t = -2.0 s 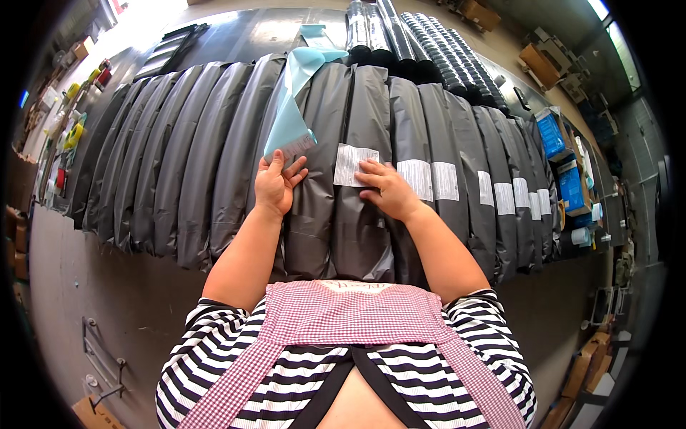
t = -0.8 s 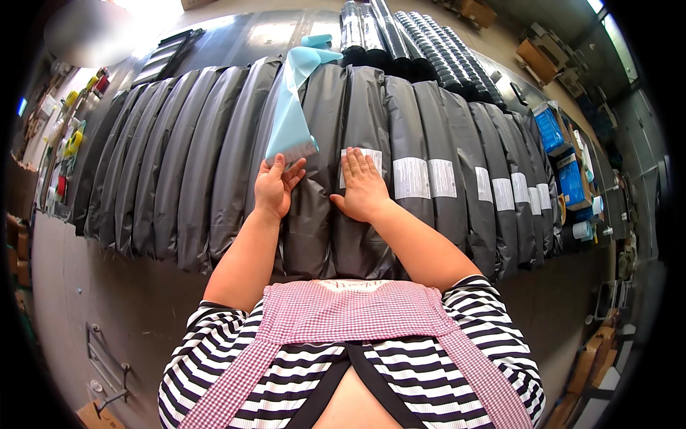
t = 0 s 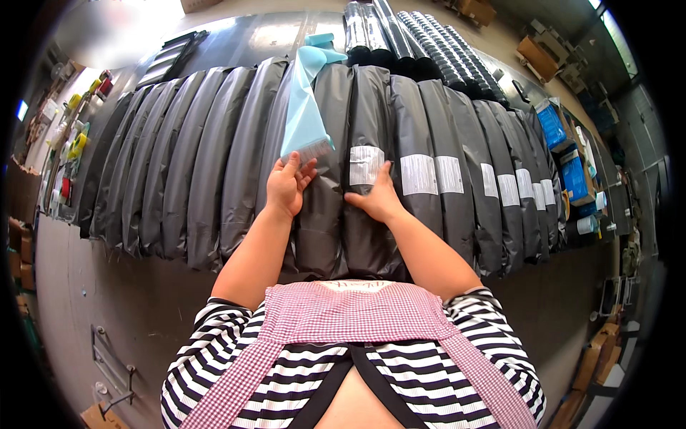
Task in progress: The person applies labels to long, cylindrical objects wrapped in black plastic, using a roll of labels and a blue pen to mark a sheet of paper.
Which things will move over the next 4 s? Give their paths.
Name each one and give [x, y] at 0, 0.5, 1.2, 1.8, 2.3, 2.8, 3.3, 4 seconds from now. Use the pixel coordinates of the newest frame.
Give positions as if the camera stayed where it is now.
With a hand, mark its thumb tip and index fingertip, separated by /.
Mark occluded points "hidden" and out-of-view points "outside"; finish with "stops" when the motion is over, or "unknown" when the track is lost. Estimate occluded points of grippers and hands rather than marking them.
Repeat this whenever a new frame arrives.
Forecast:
label roll with light blue backing strip: [307, 151] [312, 188] [295, 186] [267, 190] [274, 181] [173, 127] [210, 150] [254, 167]
white printed label: hidden hidden hidden [259, 194] [360, 96] [322, 142] [322, 150] [323, 150]
left hand: [293, 151]/[299, 150] [291, 178]/[301, 180] [283, 200]/[285, 188] [255, 196]/[267, 186] [263, 168]/[269, 165] [157, 145]/[166, 138] [194, 160]/[201, 156] [236, 162]/[243, 167]
right hand: [349, 199]/[392, 162] [325, 206]/[314, 194] [303, 184]/[308, 173] [286, 205]/[285, 189] [390, 94]/[377, 101] [333, 165]/[327, 150] [337, 184]/[331, 167] [319, 251]/[298, 236]

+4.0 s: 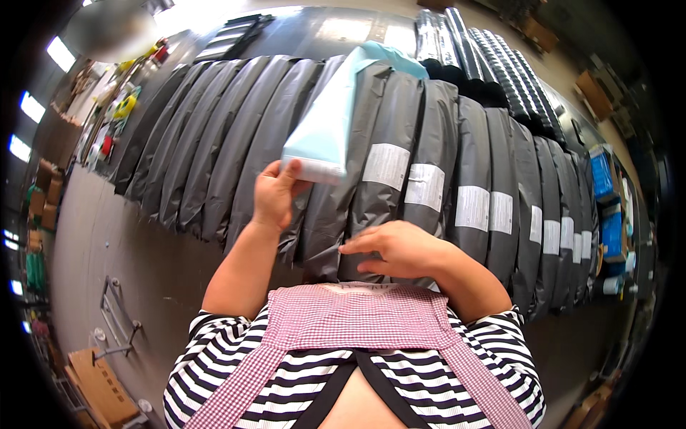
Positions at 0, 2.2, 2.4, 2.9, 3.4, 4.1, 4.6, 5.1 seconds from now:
label roll with light blue backing strip: [314, 168] [234, 145] [232, 148] [236, 148] [251, 165] [244, 184] [228, 189] [251, 186]
white printed label: hidden [344, 146] [341, 148] [352, 150] [307, 144] stops
white printed label: hidden hidden hidden hidden hidden [221, 187] [203, 194] [280, 123]
left hand: [296, 160]/[302, 165] [217, 150]/[226, 150] [214, 152]/[223, 152] [218, 152]/[227, 150] [231, 158]/[243, 162] [232, 172]/[245, 173] [233, 203]/[229, 193] [245, 189]/[246, 182]
right hand: [364, 268]/[347, 249] [346, 165]/[343, 154] [338, 166]/[340, 157] [333, 168]/[338, 137] [270, 187]/[251, 167] [250, 199]/[245, 175] [240, 201]/[236, 187] [310, 97]/[314, 108]

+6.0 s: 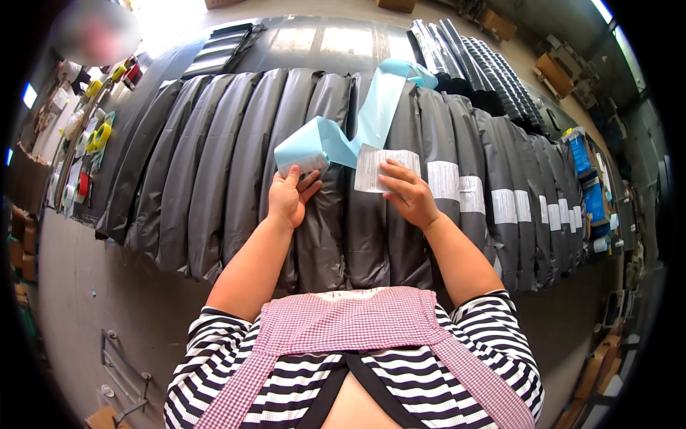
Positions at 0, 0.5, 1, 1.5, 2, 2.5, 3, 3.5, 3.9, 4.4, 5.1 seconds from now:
label roll with light blue backing strip: [302, 163] [148, 120] [246, 152] [250, 153] [254, 152] [246, 154] [302, 183] [313, 187] [320, 191] [290, 206] [271, 209]
white printed label: [378, 171] [388, 146] [365, 168] [366, 166] [368, 167] [392, 166] [388, 170] stops
white printed label: hidden hidden hidden hidden hidden hidden hidden hidden hidden [291, 206] [272, 207]
long black plastic-wrapped roll: [368, 182] [368, 182] [368, 182] [368, 182] [368, 177] [388, 178] stops
left hand: [293, 165]/[296, 164] [149, 132]/[149, 129] [236, 160]/[237, 158] [241, 158]/[240, 156] [245, 157]/[244, 154] [241, 156]/[239, 154] [285, 169]/[291, 174] [296, 198]/[289, 186] [307, 202]/[294, 189] [277, 197]/[268, 184] [268, 208]/[271, 192]
right hand: [386, 195]/[383, 179] [403, 167]/[397, 154] [375, 193]/[367, 176] [350, 175]/[350, 149] [352, 198]/[350, 170] [375, 195]/[375, 167] [326, 210]/[307, 197] [339, 185]/[332, 176] [331, 204]/[332, 185] [301, 229]/[301, 199] [278, 241]/[286, 206]

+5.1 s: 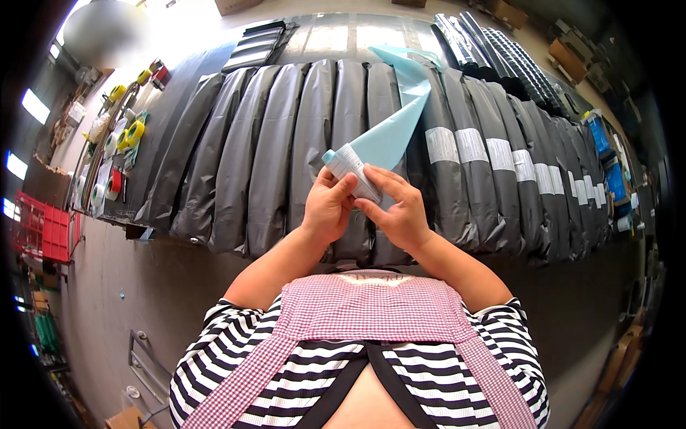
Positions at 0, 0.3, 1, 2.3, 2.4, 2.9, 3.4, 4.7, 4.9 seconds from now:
label roll with light blue backing strip: [352, 176] [346, 184] [316, 186] [248, 173] [248, 174] [247, 175] [250, 174] [276, 198] [272, 199]
white printed label: [353, 174] [353, 184] [420, 123] [384, 147] [384, 148] [383, 150] [394, 148] [400, 143] [400, 143]
white printed label: hidden hidden hidden hidden hidden hidden hidden [308, 163] [293, 172]
long black plastic-wrapped roll: [386, 150] [386, 150] [386, 150] [386, 150] [386, 150] [386, 150] [393, 152] [402, 149] [402, 149]
left hand: [349, 174]/[348, 162] [359, 186]/[359, 170] [322, 172]/[327, 164] [244, 161]/[239, 156] [244, 162]/[239, 156] [243, 163]/[238, 158] [247, 162]/[241, 156] [283, 193]/[289, 180] [284, 194]/[289, 178]
right hand: [361, 204]/[367, 171] [366, 199]/[366, 183] [445, 112]/[433, 123] [383, 152]/[381, 135] [378, 154]/[379, 133] [376, 162]/[381, 133] [381, 177]/[376, 152] [349, 158]/[325, 133] [321, 198]/[306, 166]

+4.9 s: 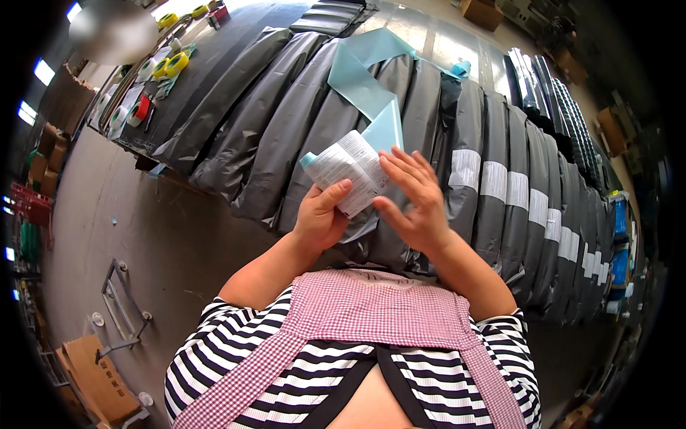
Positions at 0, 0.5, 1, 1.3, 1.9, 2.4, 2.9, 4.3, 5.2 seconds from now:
label roll with light blue backing strip: [328, 182] [338, 188] [257, 152] [259, 151] [268, 150] [269, 153] [294, 165] [314, 162] [249, 130]
white printed label: [362, 163] [361, 183] [457, 102] [417, 141] [420, 150] [425, 153] [439, 152] [432, 153] [432, 153]
white printed label: hidden hidden hidden hidden hidden hidden [296, 153] [335, 158] [386, 100]
long black plastic-wrapped roll: [407, 161] [407, 161] [407, 161] [407, 161] [416, 157] [419, 161] [430, 160] stops
left hand: [344, 183]/[351, 166] [357, 195]/[363, 174] [260, 143]/[263, 137] [257, 141]/[258, 134] [270, 143]/[271, 134] [272, 147]/[272, 136] [289, 158]/[300, 144] [321, 161]/[335, 141] [248, 118]/[256, 112]
right hand: [384, 201]/[381, 162] [383, 180]/[376, 168] [465, 114]/[454, 111] [417, 164]/[415, 148] [403, 153]/[408, 136] [407, 171]/[412, 139] [419, 169]/[425, 135] [348, 160]/[348, 141] [387, 121]/[390, 106]

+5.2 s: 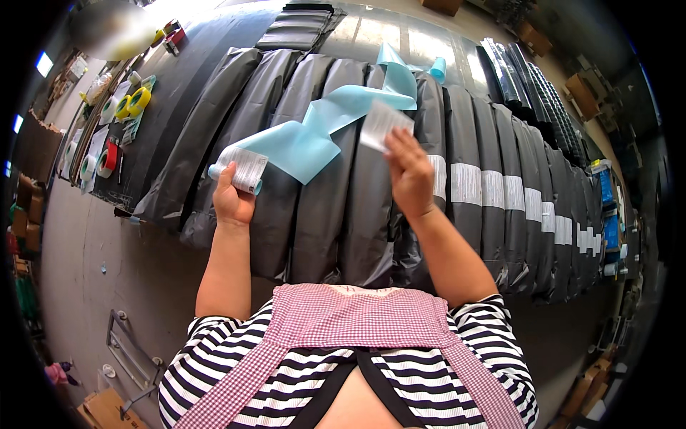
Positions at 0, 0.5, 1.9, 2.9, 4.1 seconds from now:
label roll with light blue backing strip: [236, 175] [244, 180] [294, 188] [237, 208] [237, 166]
white printed label: [386, 129] [371, 165] [376, 164] [387, 161] [387, 161]
white printed label: hidden hidden [304, 181] [276, 179] [362, 91]
long black plastic-wrapped roll: [370, 172] [370, 172] [375, 174] [386, 170] [386, 170]
left hand: [233, 163]/[239, 153] [238, 169]/[244, 160] [284, 172]/[299, 159] [241, 201]/[256, 183] [238, 157]/[245, 149]
right hand: [389, 153]/[392, 137] [369, 187]/[370, 170] [347, 215]/[351, 180] [311, 169]/[296, 147] [399, 90]/[379, 94]

